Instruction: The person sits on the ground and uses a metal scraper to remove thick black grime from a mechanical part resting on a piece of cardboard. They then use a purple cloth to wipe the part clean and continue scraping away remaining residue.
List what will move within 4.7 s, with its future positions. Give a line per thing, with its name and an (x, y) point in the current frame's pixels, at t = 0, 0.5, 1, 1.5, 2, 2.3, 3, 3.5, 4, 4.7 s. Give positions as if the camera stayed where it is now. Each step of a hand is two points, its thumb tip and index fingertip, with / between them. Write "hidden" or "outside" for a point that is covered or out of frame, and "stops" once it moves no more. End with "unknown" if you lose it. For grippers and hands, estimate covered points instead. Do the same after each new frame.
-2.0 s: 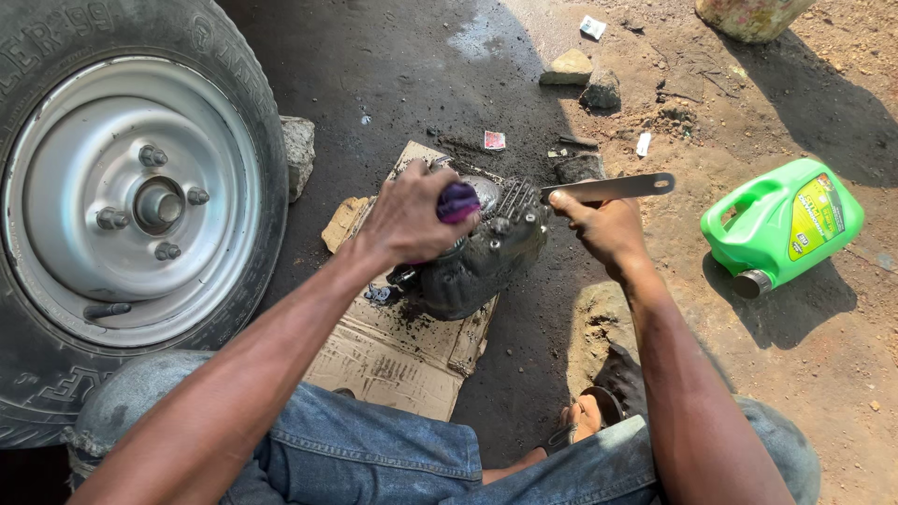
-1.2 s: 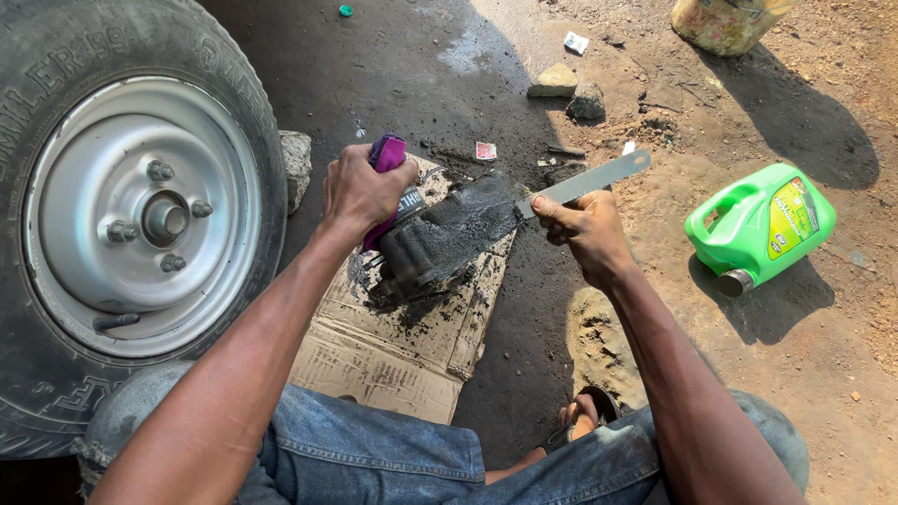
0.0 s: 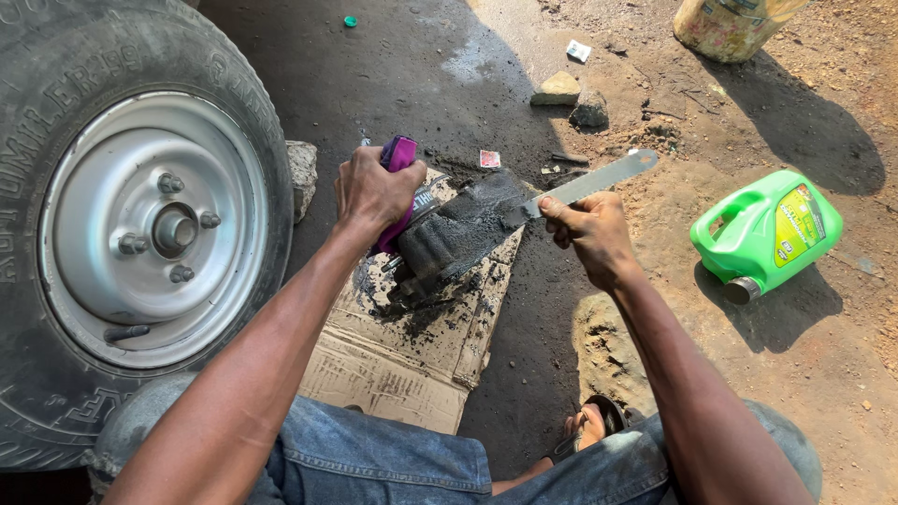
flat metal scraper blade: (589, 184) (580, 189) (577, 184) (568, 187) (583, 186) (552, 193) (584, 181) (573, 180) (569, 174) (565, 160)
purple cloth: (398, 160) (396, 157) (392, 154) (398, 153) (404, 150) (407, 152) (406, 154) (402, 153) (409, 154) (416, 157)
right hand: (543, 205)/(545, 220) (535, 213)/(538, 229) (529, 207)/(531, 226) (518, 214)/(529, 239) (528, 217)/(535, 240) (497, 229)/(509, 252) (535, 205)/(538, 227) (524, 207)/(531, 230) (518, 204)/(524, 229) (510, 195)/(518, 224)

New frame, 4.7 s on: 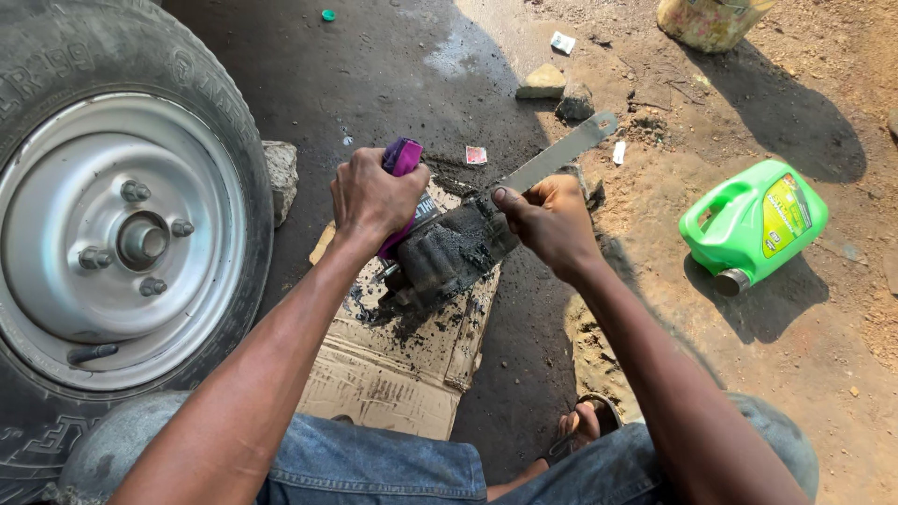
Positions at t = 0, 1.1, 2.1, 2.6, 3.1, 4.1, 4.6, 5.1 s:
flat metal scraper blade: (554, 157) (556, 185) (535, 180) (539, 169) (537, 184) (559, 192) (533, 199) (559, 177)
grimy metal gearbox housing: (452, 247) (457, 233) (454, 249) (456, 251) (453, 240) (459, 229) (455, 218) (459, 212)
purple cloth: (403, 159) (400, 153) (412, 156) (420, 159) (405, 151) (407, 145) (390, 142) (393, 137)
left hand: (411, 170)/(399, 189) (409, 162)/(399, 182) (415, 168)/(405, 187) (424, 170)/(412, 191) (411, 165)/(402, 183) (410, 164)/(402, 176) (395, 162)/(386, 173) (399, 162)/(389, 168)
right hand: (499, 195)/(509, 224) (509, 216)/(516, 244) (477, 220)/(497, 253) (489, 212)/(504, 241) (483, 231)/(509, 264) (505, 231)/(524, 263) (485, 235)/(502, 267) (504, 214)/(508, 245)

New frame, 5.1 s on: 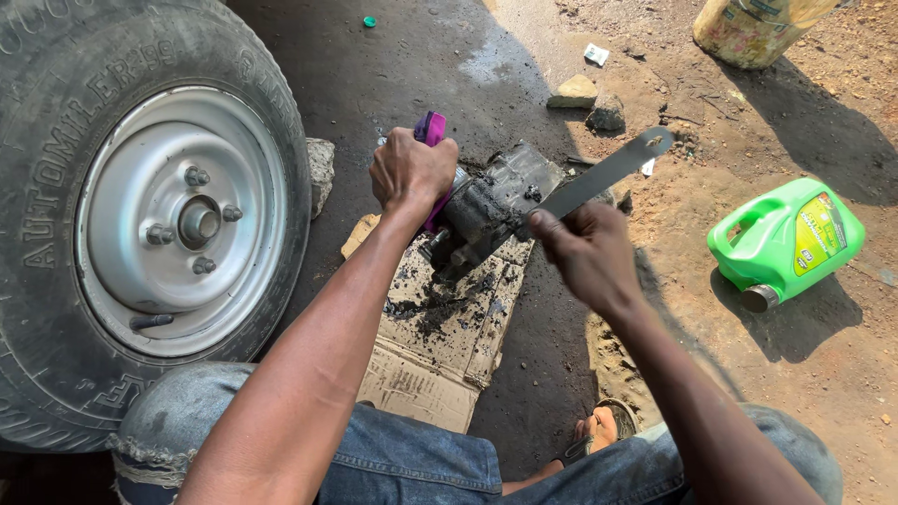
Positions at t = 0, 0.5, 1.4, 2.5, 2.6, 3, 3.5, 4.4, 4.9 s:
flat metal scraper blade: (596, 178) (623, 160) (583, 174) (542, 160) (550, 135) (521, 140) (495, 152) (598, 179) (529, 284)
grimy metal gearbox housing: (490, 209) (489, 207) (485, 221) (469, 247) (476, 241) (474, 246) (470, 243) (472, 228) (473, 217)
purple cloth: (431, 132) (429, 129) (433, 140) (450, 145) (456, 143) (461, 147) (453, 147) (436, 145) (414, 140)
left hand: (433, 156)/(425, 161) (433, 155)/(425, 161) (437, 159)/(427, 170) (451, 164)/(444, 173) (455, 164)/(447, 174) (459, 162)/(449, 176) (454, 165)/(443, 176) (441, 162)/(429, 174) (426, 157)/(414, 173)
right hand: (539, 212)/(540, 242) (563, 190)/(559, 224) (530, 211)/(540, 242) (507, 220)/(508, 217) (505, 201)/(526, 212) (498, 216)/(514, 218) (501, 214)/(506, 228) (544, 227)/(543, 220) (524, 262)/(516, 224)

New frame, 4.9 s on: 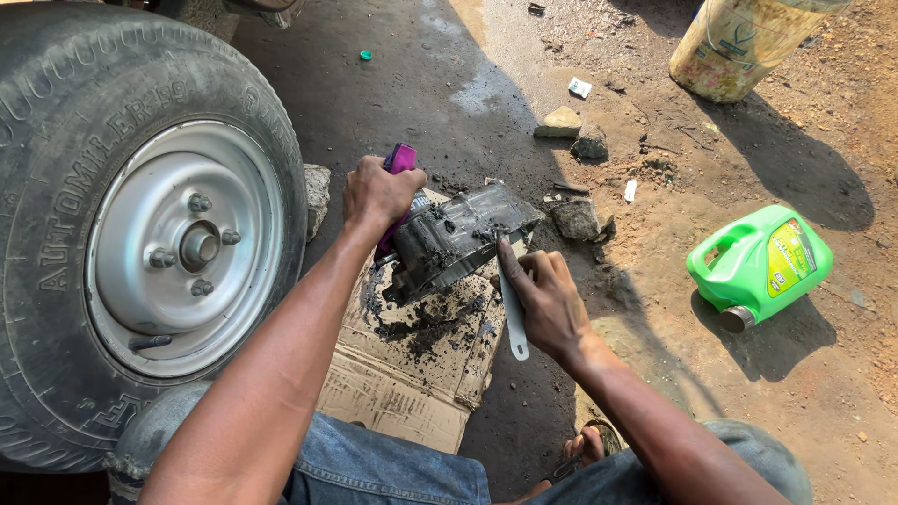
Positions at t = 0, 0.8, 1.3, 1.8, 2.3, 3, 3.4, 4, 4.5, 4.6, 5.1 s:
flat metal scraper blade: (512, 300) (510, 322) (569, 252) (617, 251) (581, 231) (570, 233) (574, 208) (589, 223) (590, 214) (578, 220) (537, 195)
right hand: (508, 279)/(500, 243) (504, 297)/(502, 295) (549, 237)/(554, 226) (592, 226)/(597, 217) (550, 226)/(547, 218) (537, 233)/(539, 230) (575, 214)/(565, 206) (553, 230)/(548, 226) (557, 214)/(556, 205) (536, 231)/(536, 218) (498, 213)/(497, 219)

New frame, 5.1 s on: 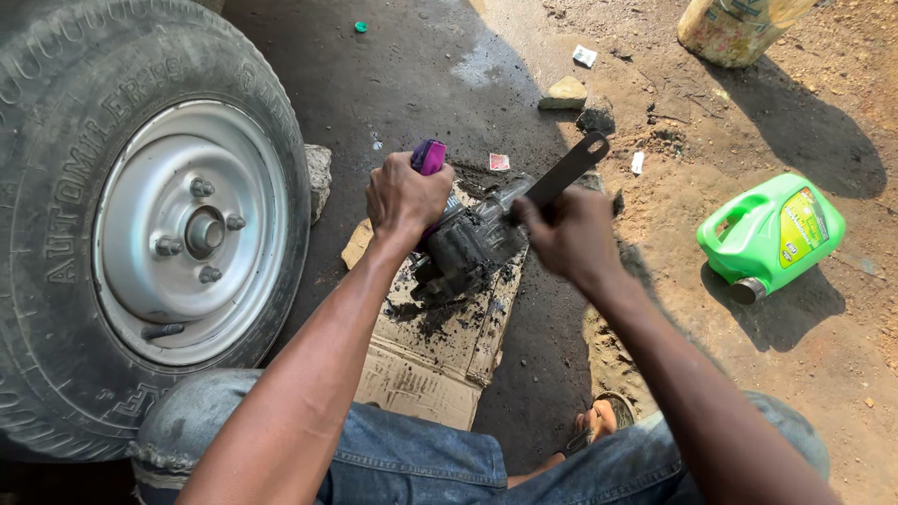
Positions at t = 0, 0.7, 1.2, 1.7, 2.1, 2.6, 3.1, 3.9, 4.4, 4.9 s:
flat metal scraper blade: (558, 178) (567, 174) (570, 188) (575, 197) (599, 185) (592, 199) (581, 202) (577, 204) (577, 198) (589, 181)
grimy metal gearbox housing: (474, 240) (473, 241) (476, 236) (482, 228) (482, 229) (485, 225) (486, 231) stops
right hand: (519, 197)/(516, 204) (530, 201)/(527, 215) (529, 219)/(523, 233) (524, 229)/(523, 237) (553, 208)/(549, 225) (546, 215)/(545, 240) (534, 233)/(537, 244) (532, 236)/(531, 248) (532, 227)/(527, 237) (539, 206)/(537, 221)

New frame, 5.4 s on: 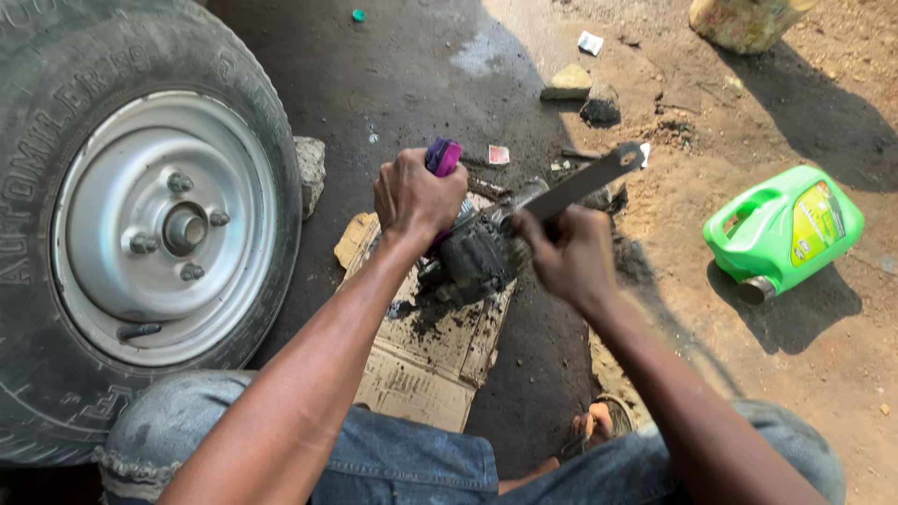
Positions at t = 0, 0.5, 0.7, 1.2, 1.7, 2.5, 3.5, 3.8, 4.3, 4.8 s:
flat metal scraper blade: (575, 187) (574, 200) (587, 212) (590, 229) (571, 215) (611, 228) (569, 276) (532, 278) (573, 225) (637, 185)
grimy metal gearbox housing: (474, 250) (480, 246) (486, 242) (487, 232) (484, 238) (478, 228) (460, 220) (455, 222) (453, 225) (454, 239)
purple cloth: (443, 157) (440, 158) (434, 156) (432, 152) (430, 156) (409, 156) (383, 157) (378, 159) (377, 162) (385, 167)
left hand: (445, 169)/(439, 185) (444, 168)/(436, 189) (439, 168)/(429, 187) (437, 162)/(428, 181) (437, 165)/(428, 186) (424, 167)/(418, 190) (404, 169)/(392, 192) (399, 170)/(387, 188) (396, 171)/(383, 191) (401, 177)/(387, 196)
right hand: (528, 218)/(524, 223) (522, 234)/(520, 236) (535, 231)/(531, 237) (531, 245)/(528, 247) (519, 251)/(523, 255) (555, 206)/(556, 217) (543, 234)/(548, 219) (527, 249)/(517, 233) (515, 226)/(519, 229) (596, 209)/(601, 216)

